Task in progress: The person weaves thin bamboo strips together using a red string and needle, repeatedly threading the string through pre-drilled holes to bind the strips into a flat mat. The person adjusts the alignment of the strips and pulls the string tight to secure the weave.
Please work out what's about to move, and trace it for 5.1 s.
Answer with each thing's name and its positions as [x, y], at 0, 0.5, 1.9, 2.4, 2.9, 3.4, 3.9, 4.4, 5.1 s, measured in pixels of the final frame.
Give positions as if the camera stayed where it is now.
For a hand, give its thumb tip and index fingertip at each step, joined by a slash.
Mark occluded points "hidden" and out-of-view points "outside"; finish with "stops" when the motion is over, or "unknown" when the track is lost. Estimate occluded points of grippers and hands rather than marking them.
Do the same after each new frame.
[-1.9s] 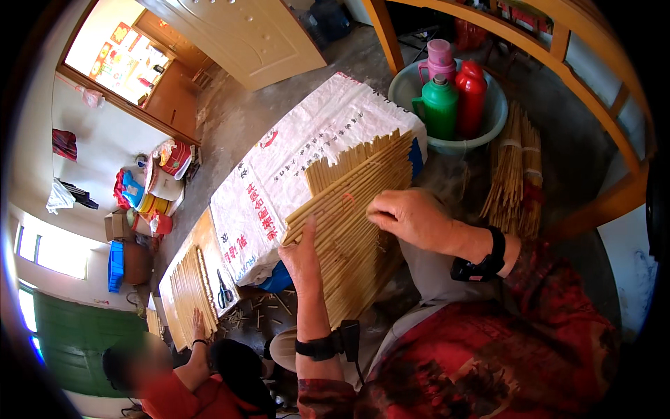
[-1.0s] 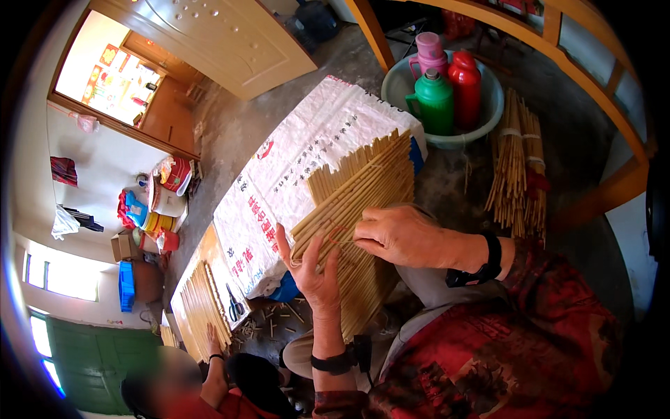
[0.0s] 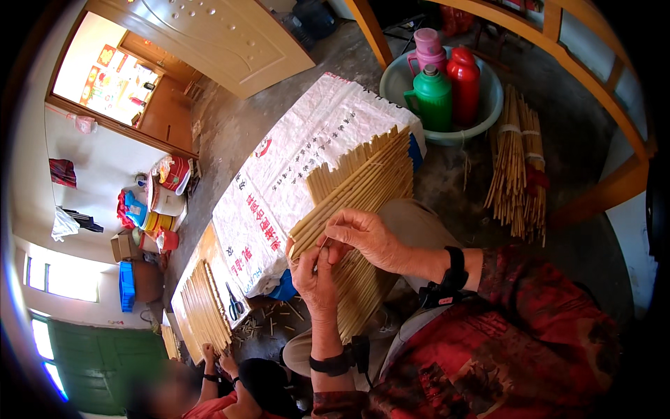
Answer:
bamboo strip mat: [354, 215] [351, 227] [355, 219] [348, 219] [348, 220] [345, 222] [350, 220] [382, 228] [402, 242]
needle with red string: [321, 242] [331, 220] [343, 210] [330, 213] [331, 212] [330, 212] [338, 213] [389, 234] hidden
left hand: [322, 251]/[319, 250] [316, 255]/[300, 242] [320, 220]/[310, 214] [314, 224]/[310, 219] [315, 225]/[309, 220] [314, 225]/[306, 219] [327, 229]/[317, 221] [387, 259]/[374, 243] [415, 298]/[408, 262]
right hand: [331, 228]/[327, 234] [347, 222]/[335, 223] [361, 217]/[350, 206] [351, 218]/[336, 209] [353, 216]/[333, 208] [351, 214]/[331, 207] [358, 213]/[336, 208] [408, 238]/[389, 229] [464, 262]/[445, 252]

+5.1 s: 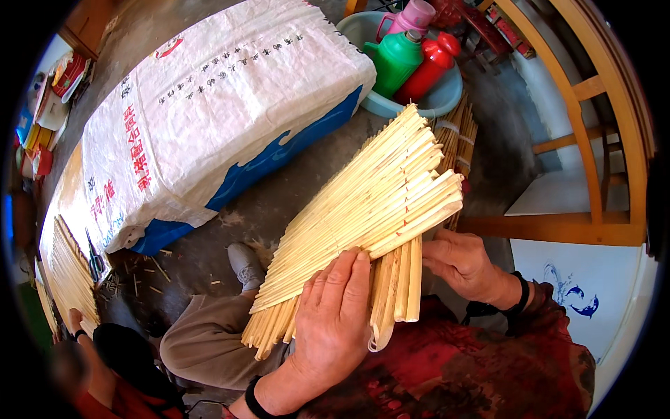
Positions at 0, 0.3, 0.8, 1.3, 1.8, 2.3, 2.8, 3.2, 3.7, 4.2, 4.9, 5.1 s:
bamboo strip mat: [351, 220] [358, 220] [361, 223] [361, 219] [358, 220] [358, 219] [358, 219] [358, 211] [362, 205] [371, 195] stops
left hand: [358, 302]/[361, 253] [368, 301]/[371, 256] [376, 305]/[377, 247] [378, 295]/[377, 248] [378, 292]/[377, 247] [377, 291]/[377, 247] [381, 290]/[379, 243] [403, 290]/[373, 232] [372, 259]/[364, 229] [371, 244]/[363, 221] stops
right hand: [423, 262]/[407, 246] [430, 268]/[416, 249] [441, 272]/[430, 255] [437, 269]/[426, 252] [433, 270]/[423, 252] [426, 263]/[420, 249] [431, 263]/[428, 250] [416, 246]/[416, 232] [400, 238]/[412, 232] [407, 232]/[410, 227] stops

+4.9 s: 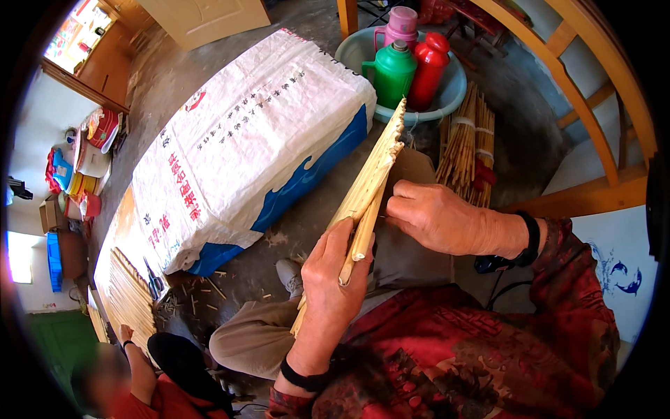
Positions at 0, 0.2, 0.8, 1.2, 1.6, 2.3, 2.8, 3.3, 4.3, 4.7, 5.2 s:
bamboo strip mat: [361, 199] [358, 202] [360, 194] [328, 188] [303, 186] [294, 181] [291, 180] [291, 181] [338, 175] [371, 210] [382, 223]
needle with red string: [381, 217] [383, 219] [389, 226] [393, 230] [317, 191] [280, 179] [271, 176] [273, 175] hidden hidden hidden
left hand: [363, 239]/[353, 221] [360, 239]/[351, 221] [360, 239]/[345, 220] [326, 230]/[314, 215] [268, 202]/[264, 197] [238, 183]/[241, 182] [239, 187]/[237, 182] [240, 187]/[238, 180] [329, 226]/[317, 208] [389, 277]/[372, 237] [404, 295]/[395, 245]
right hand: [394, 222]/[395, 216] [394, 225]/[397, 220] [382, 220]/[383, 210] [411, 235]/[417, 228] [340, 206]/[334, 196] [301, 189]/[289, 176] [298, 183]/[280, 173] [301, 178]/[279, 172] [367, 205]/[355, 197] [422, 247]/[409, 234] [443, 260]/[444, 253]

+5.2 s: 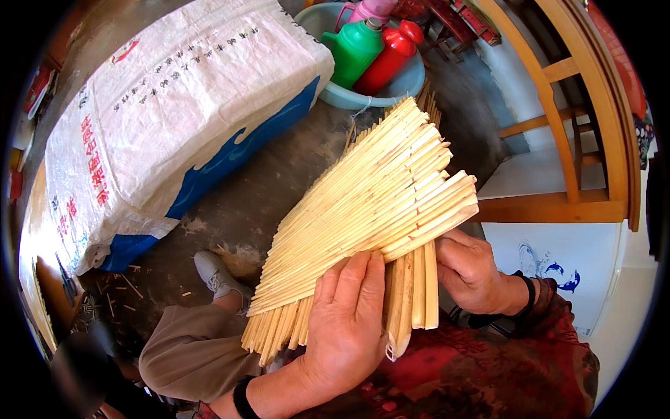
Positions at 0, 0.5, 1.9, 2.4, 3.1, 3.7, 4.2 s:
bamboo strip mat: [354, 222] [361, 223] [358, 224] [357, 223] [353, 224] [349, 220] [340, 221]
left hand: [381, 309]/[376, 252] [384, 321]/[381, 253] [386, 302]/[379, 248] [387, 300]/[379, 244] [387, 303]/[376, 250] [378, 296]/[369, 246] [378, 294]/[370, 246]
right hand: [423, 267]/[428, 260] [433, 270]/[432, 261] [420, 260]/[410, 242] [419, 260]/[413, 244] [416, 265]/[415, 254] [432, 272]/[429, 260] [429, 265]/[419, 253]

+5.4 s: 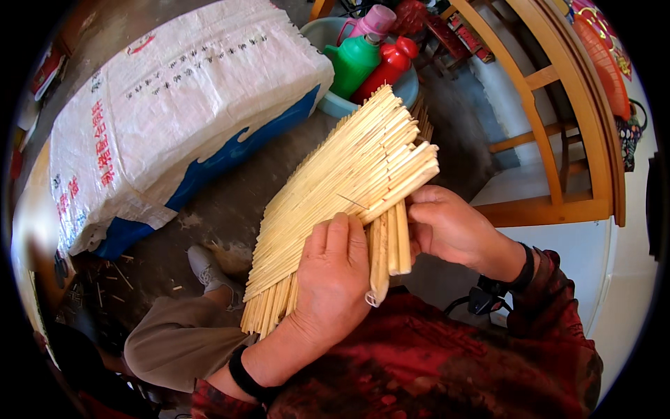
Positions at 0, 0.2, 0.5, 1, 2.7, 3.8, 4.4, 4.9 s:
bamboo strip mat: [333, 201] [328, 199] [327, 210] [238, 290] [224, 293] stops
needle with red string: [352, 201] [337, 190] [296, 197] [269, 286] [172, 135] [252, 296] [244, 263] [241, 240]
left hand: [365, 263]/[357, 218] [346, 256]/[346, 216] [289, 272]/[304, 234] [263, 349]/[262, 313] [265, 354]/[268, 321] [255, 349]/[251, 324] stops
right hand: [402, 210]/[376, 206] [424, 182]/[404, 177] [401, 127]/[392, 127] [273, 302]/[284, 292] [184, 133]/[187, 143] [251, 302]/[263, 301] [247, 274]/[244, 268] [252, 245]/[245, 238]

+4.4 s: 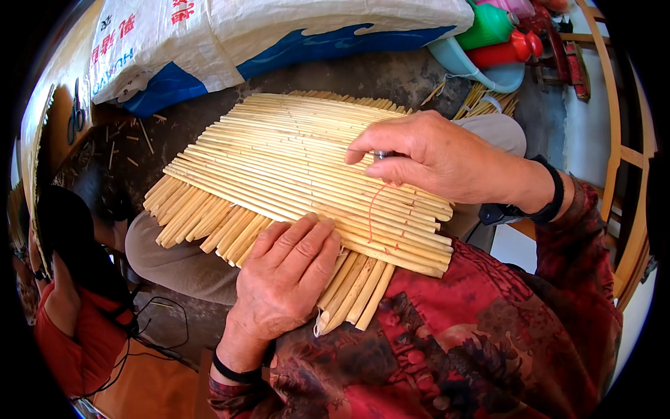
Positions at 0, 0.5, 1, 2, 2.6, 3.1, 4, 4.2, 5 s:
bamboo strip mat: [309, 189] [314, 190] [310, 191] [312, 185] [319, 178] [325, 162] [312, 178] [310, 176] [318, 172]
needle with red string: [368, 159] [404, 134] [384, 219] [386, 175] [471, 26] [444, 16] [380, 236] [384, 233] [384, 240]
left hand: [325, 264]/[331, 236] [326, 265]/[336, 234] [322, 264]/[333, 235] [325, 267]/[335, 238] [336, 264]/[350, 219] [368, 221]/[364, 224] [319, 296]/[330, 254] [341, 263]/[351, 235] [345, 261]/[344, 248]
right hand: [372, 175]/[361, 165] [422, 145]/[406, 133] [398, 218]/[386, 209] [410, 171]/[397, 162] [507, 48]/[466, 43] [474, 35]/[439, 36] [404, 237]/[393, 231] [406, 236]/[393, 229] [412, 245]/[397, 239]

